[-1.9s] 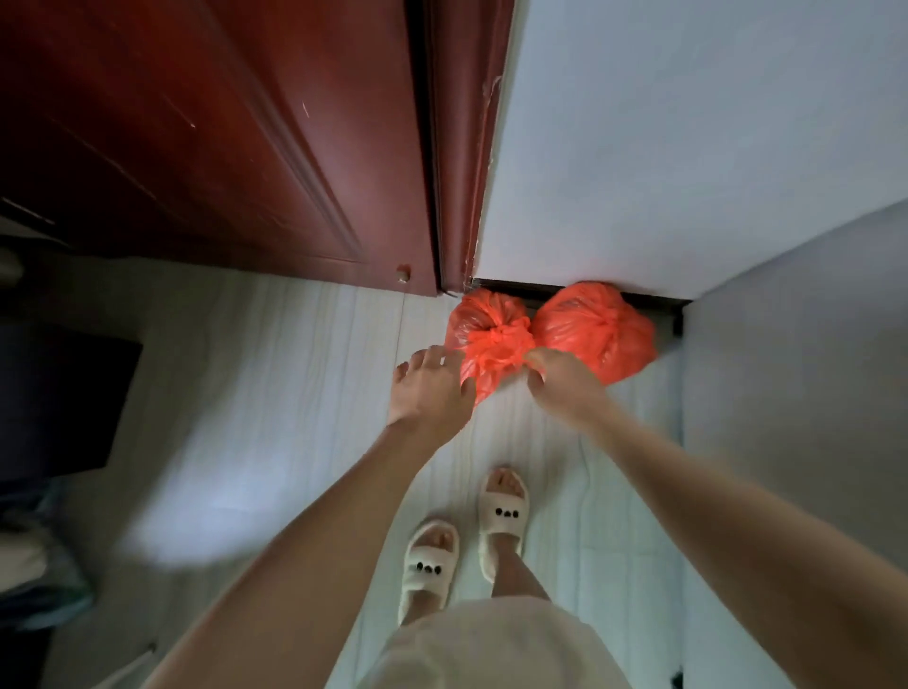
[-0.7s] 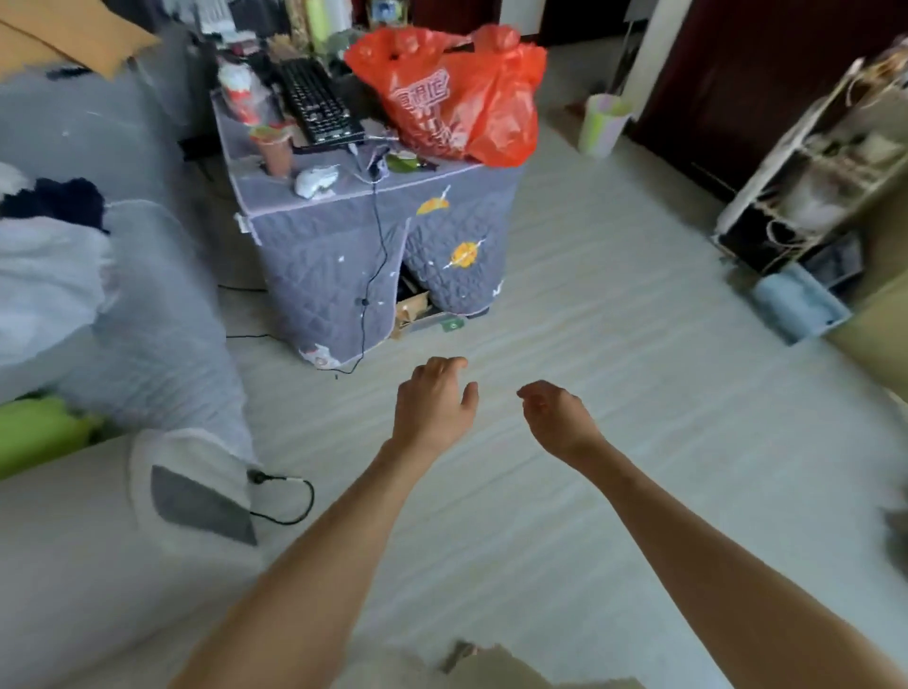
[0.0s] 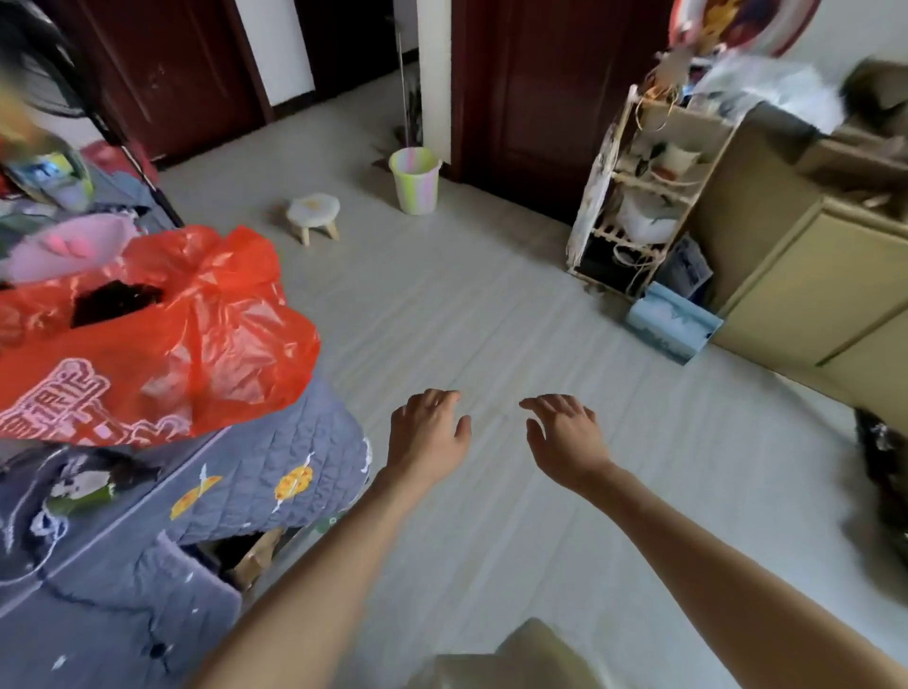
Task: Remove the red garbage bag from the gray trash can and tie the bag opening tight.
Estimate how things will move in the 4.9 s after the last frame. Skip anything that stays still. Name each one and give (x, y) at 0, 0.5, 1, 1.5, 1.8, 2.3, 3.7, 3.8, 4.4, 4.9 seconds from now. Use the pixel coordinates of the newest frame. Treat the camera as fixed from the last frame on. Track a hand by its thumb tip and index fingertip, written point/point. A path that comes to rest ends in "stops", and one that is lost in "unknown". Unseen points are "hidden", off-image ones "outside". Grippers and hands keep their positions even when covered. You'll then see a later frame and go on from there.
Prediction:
red plastic garbage bag with loop handles: hidden (119, 157) (119, 157) (119, 157) (119, 157) (119, 157) (119, 157) (118, 157) (153, 154) (146, 153)
left hand: (462, 414)/(454, 393) (457, 186)/(449, 174) (337, 113)/(328, 109) (263, 68)/(255, 67) (199, 49)/(190, 48) (132, 34)/(125, 35) (99, 129)/(103, 124) (106, 143)/(109, 137) (136, 141)/(137, 134) (118, 141)/(121, 141)
right hand: (529, 415)/(520, 393) (489, 178)/(489, 164) (365, 110)/(361, 105) (282, 58)/(279, 59) (220, 39)/(217, 44) (157, 33)/(155, 34) (125, 127)/(132, 126) (129, 137)/(137, 133) (169, 140)/(177, 136) (166, 147)/(169, 150)

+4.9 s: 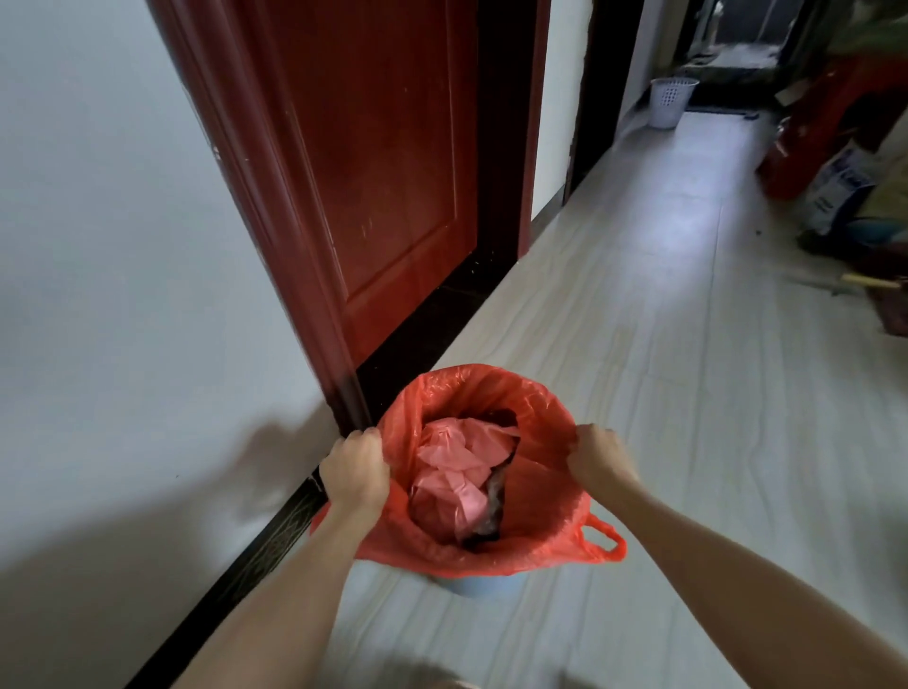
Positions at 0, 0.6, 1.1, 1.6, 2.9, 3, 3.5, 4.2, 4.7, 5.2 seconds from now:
red plastic garbage bag with loop handles: (478, 476) (442, 507) (439, 518) (449, 525) (456, 510) (453, 510) (447, 524) (461, 473) (489, 453) (489, 455)
left hand: (368, 449)/(370, 441) (362, 520)/(371, 480) (368, 513)/(375, 482) (412, 418)/(397, 419) (410, 395)/(411, 398) (399, 403)/(408, 398) (398, 463)/(408, 433) (425, 540)/(414, 544) (421, 473)/(433, 472) (423, 463)/(437, 460)
right hand: (581, 451)/(576, 451) (489, 457)/(446, 414) (474, 448)/(486, 390) (476, 410)/(501, 388) (468, 400)/(462, 397) (476, 399)/(466, 404) (467, 479)/(459, 437) (561, 539)/(535, 537) (568, 459)/(556, 456) (553, 444)/(543, 399)

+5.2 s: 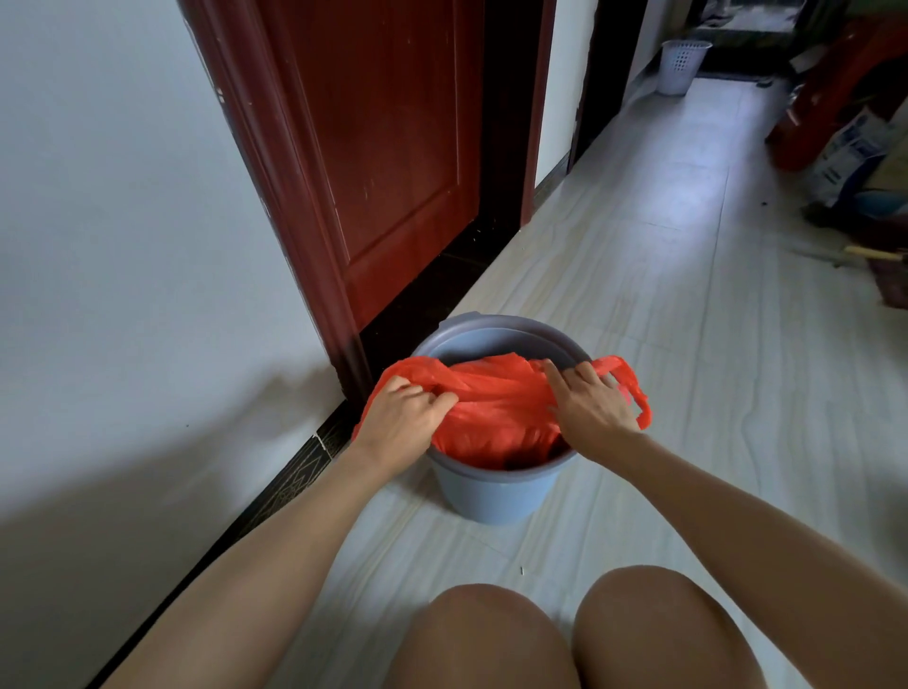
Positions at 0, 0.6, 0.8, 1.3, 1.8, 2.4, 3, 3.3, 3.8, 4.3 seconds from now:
red plastic garbage bag with loop handles: (494, 409) (499, 425) (500, 424) (502, 417) (515, 458) (503, 480) (515, 450) (534, 358) (758, 293) (857, 487)
left hand: (430, 414)/(443, 413) (454, 484)/(440, 388) (440, 492)/(433, 459) (432, 396)/(441, 400) (475, 410)/(488, 387) (451, 420)/(448, 388) (455, 466)/(438, 406) (470, 407)/(438, 353) (585, 304)/(534, 206) (770, 443)/(842, 323)
right hand: (556, 400)/(547, 357) (562, 473)/(555, 398) (559, 451)/(540, 408) (565, 401)/(538, 391) (557, 424)/(527, 379) (530, 434)/(513, 422) (567, 383)/(541, 366) (631, 266)/(608, 254) (899, 237)/(885, 223) outside

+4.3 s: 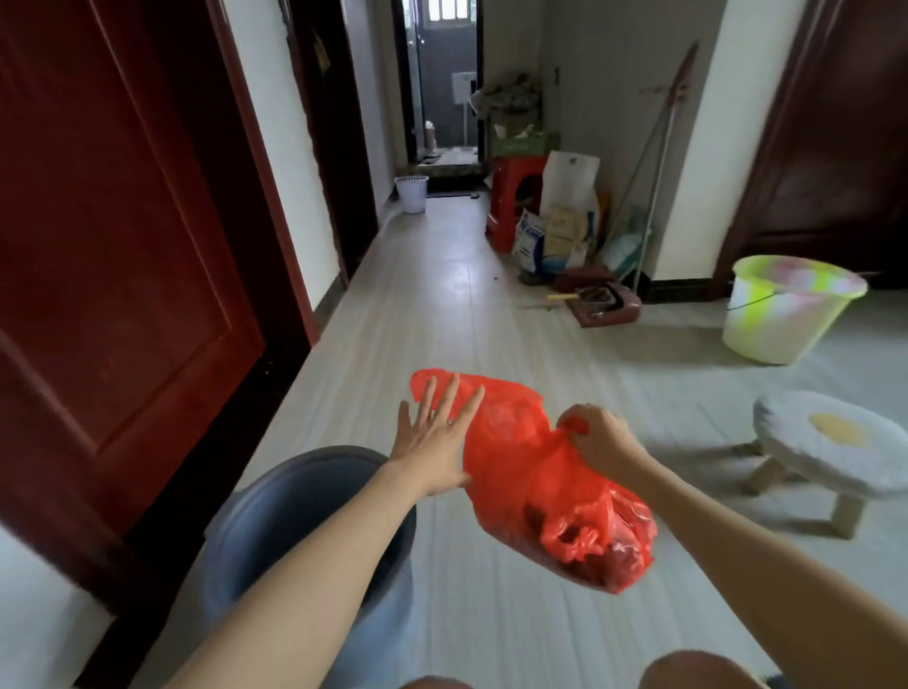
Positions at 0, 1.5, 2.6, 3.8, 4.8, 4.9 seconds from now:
red plastic garbage bag with loop handles: (539, 483) (613, 569) (628, 560) (583, 527) (571, 536) (570, 540)
left hand: (475, 479)/(478, 380) (491, 450)/(502, 442) (542, 430)/(545, 422) (571, 489)/(559, 454) (546, 529)/(509, 457) (538, 547)/(517, 470)
right hand: (576, 435)/(557, 427) (791, 528)/(768, 517) (686, 423)/(688, 429) (626, 509)/(644, 428) (606, 516)/(619, 467) (609, 505)/(611, 489)

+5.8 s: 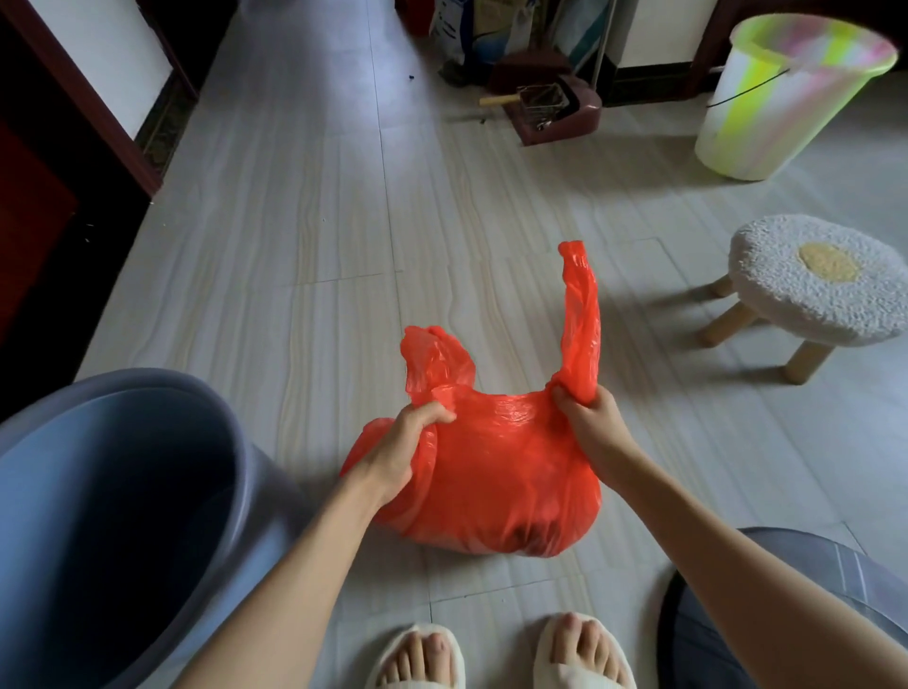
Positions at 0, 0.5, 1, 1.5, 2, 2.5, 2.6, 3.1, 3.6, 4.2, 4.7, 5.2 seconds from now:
red plastic garbage bag with loop handles: (490, 473) (495, 483) (504, 499) (503, 503) (499, 514) (500, 516) (500, 517) (495, 522) (491, 520) (496, 528) (500, 528) (485, 504)
left hand: (470, 413)/(482, 410) (452, 420)/(458, 415) (492, 429)/(498, 397) (468, 416)/(490, 425) (452, 419)/(460, 411) (474, 427)/(481, 413) (476, 426)/(467, 421) (465, 411)/(486, 430) (469, 415)/(497, 451) (453, 441)/(486, 441) (469, 435)/(494, 458) (471, 425)/(484, 430)
right hand: (555, 386)/(545, 388) (522, 393)/(516, 402) (501, 441)/(501, 433) (529, 426)/(522, 428) (516, 419)/(515, 433) (522, 428)/(510, 421) (521, 437)/(509, 416) (506, 459)/(506, 394) (503, 417)/(492, 432) (510, 452)/(513, 444) (560, 390)/(541, 409) (560, 473)/(570, 489)

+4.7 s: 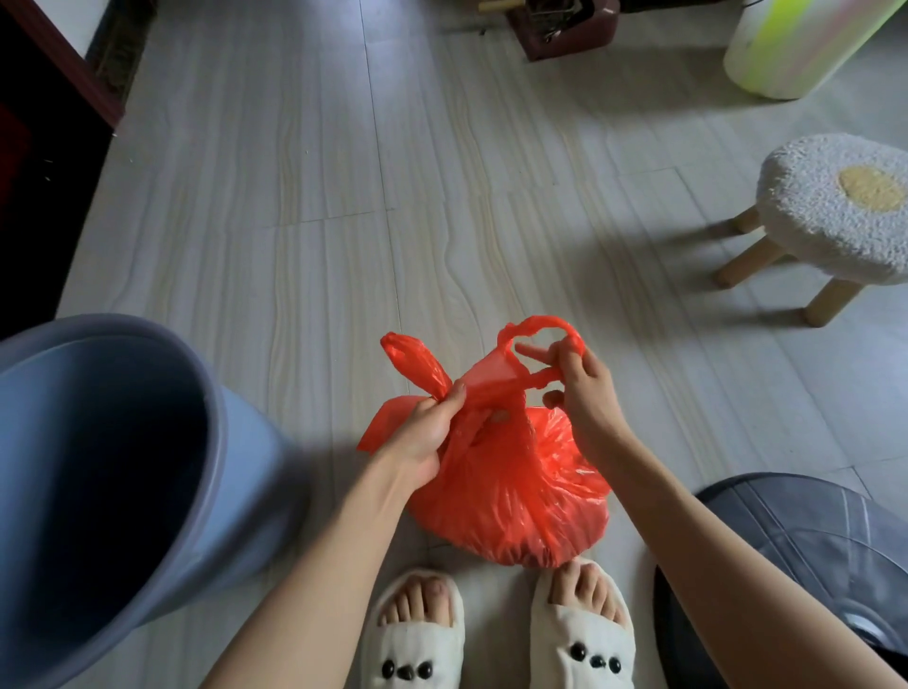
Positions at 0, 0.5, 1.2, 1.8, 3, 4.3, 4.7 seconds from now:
red plastic garbage bag with loop handles: (499, 479) (484, 454) (482, 452) (479, 474) (493, 463) (483, 429) (505, 439)
left hand: (466, 383)/(494, 406) (469, 373)/(483, 377) (447, 400)/(459, 374) (459, 408)/(468, 386) (505, 422)/(474, 421) (417, 365)/(395, 402) (387, 414)/(366, 432)
right hand: (567, 334)/(545, 354) (565, 423)/(576, 440) (493, 420)/(484, 400) (473, 441)/(483, 409) (537, 415)/(523, 391) (575, 379)/(591, 402) (650, 383)/(648, 412)

